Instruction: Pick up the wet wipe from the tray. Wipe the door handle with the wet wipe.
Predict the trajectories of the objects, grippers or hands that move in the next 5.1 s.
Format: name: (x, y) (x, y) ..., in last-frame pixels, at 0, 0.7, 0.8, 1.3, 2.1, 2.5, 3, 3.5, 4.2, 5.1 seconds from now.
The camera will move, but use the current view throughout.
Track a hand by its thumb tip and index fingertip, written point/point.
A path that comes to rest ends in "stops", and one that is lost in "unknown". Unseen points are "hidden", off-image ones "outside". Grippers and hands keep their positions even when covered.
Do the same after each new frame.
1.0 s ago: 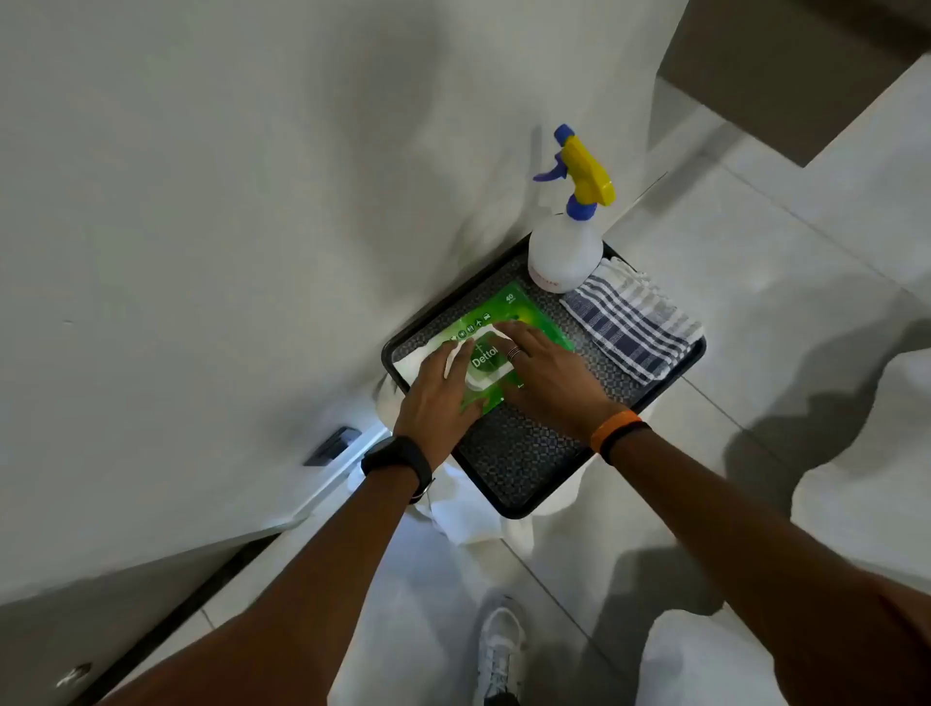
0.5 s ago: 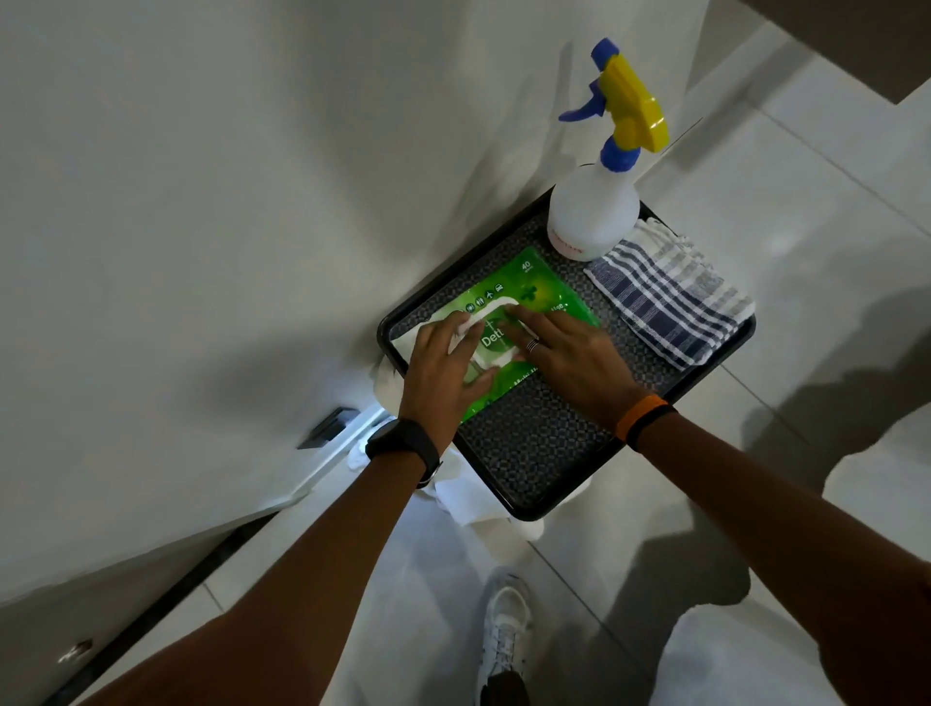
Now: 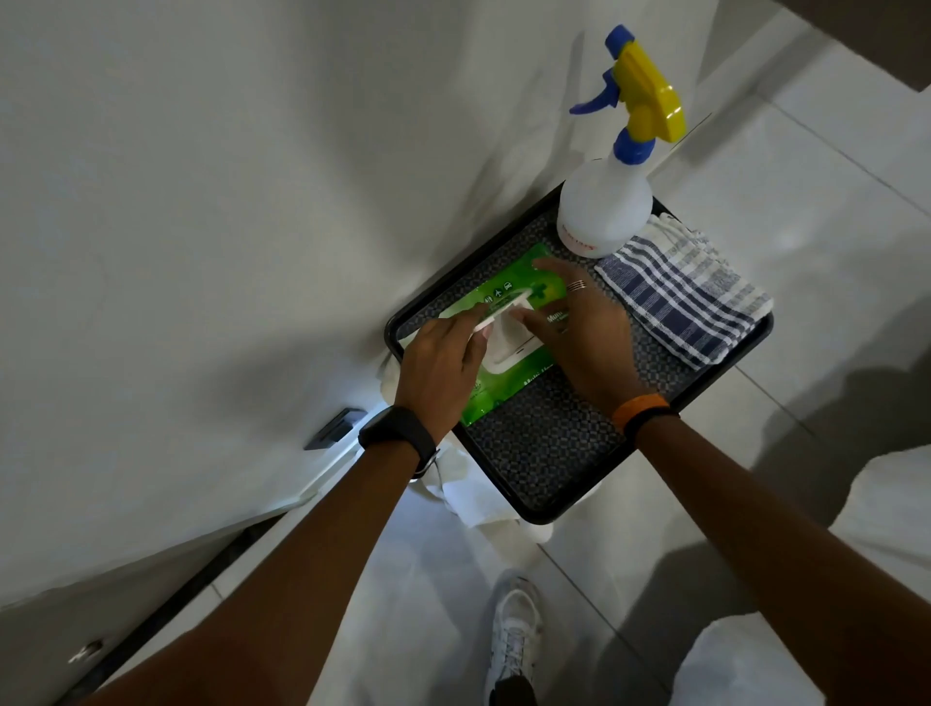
white folded wet wipe: (505, 339) (501, 337) (503, 335) (540, 374) outside hidden hidden hidden hidden hidden
left hand: (473, 332)/(476, 306) (465, 319)/(469, 304) (464, 320)/(470, 304) (493, 377)/(501, 348) outside unknown
right hand: (521, 306)/(538, 266) (514, 319)/(520, 311) (519, 319)/(522, 311) (548, 370)/(557, 332) outside unknown

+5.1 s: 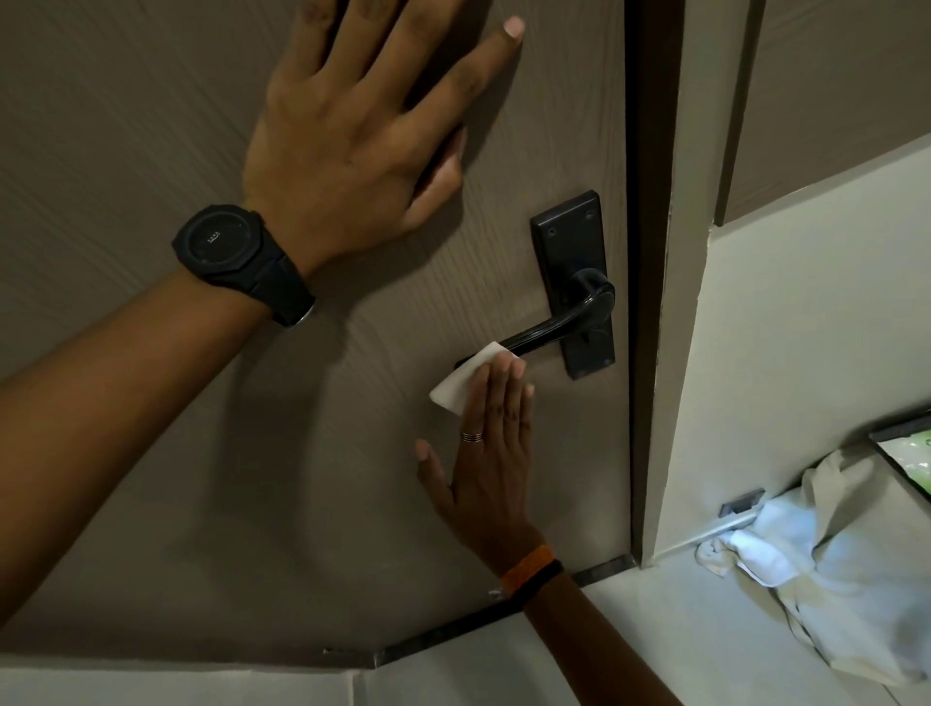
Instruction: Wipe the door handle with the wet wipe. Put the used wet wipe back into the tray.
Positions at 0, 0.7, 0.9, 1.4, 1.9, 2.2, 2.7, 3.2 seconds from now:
white folded wet wipe: (468, 378) (566, 328) (489, 361) (521, 342) (535, 345) (540, 346) (586, 418) (878, 483)
left hand: (462, 96)/outside (466, 101)/outside (463, 103)/outside (468, 107)/outside (461, 186)/(453, 103) (523, 366)/(500, 330) (578, 397)/(553, 367) (857, 476)/(869, 462)
right hand: (424, 430)/(494, 363) (498, 367)/(586, 317) (435, 415)/(511, 345) (457, 403)/(531, 336) (530, 364)/(560, 331) (538, 351)/(580, 320) (596, 408)/(618, 376) (928, 476)/outside

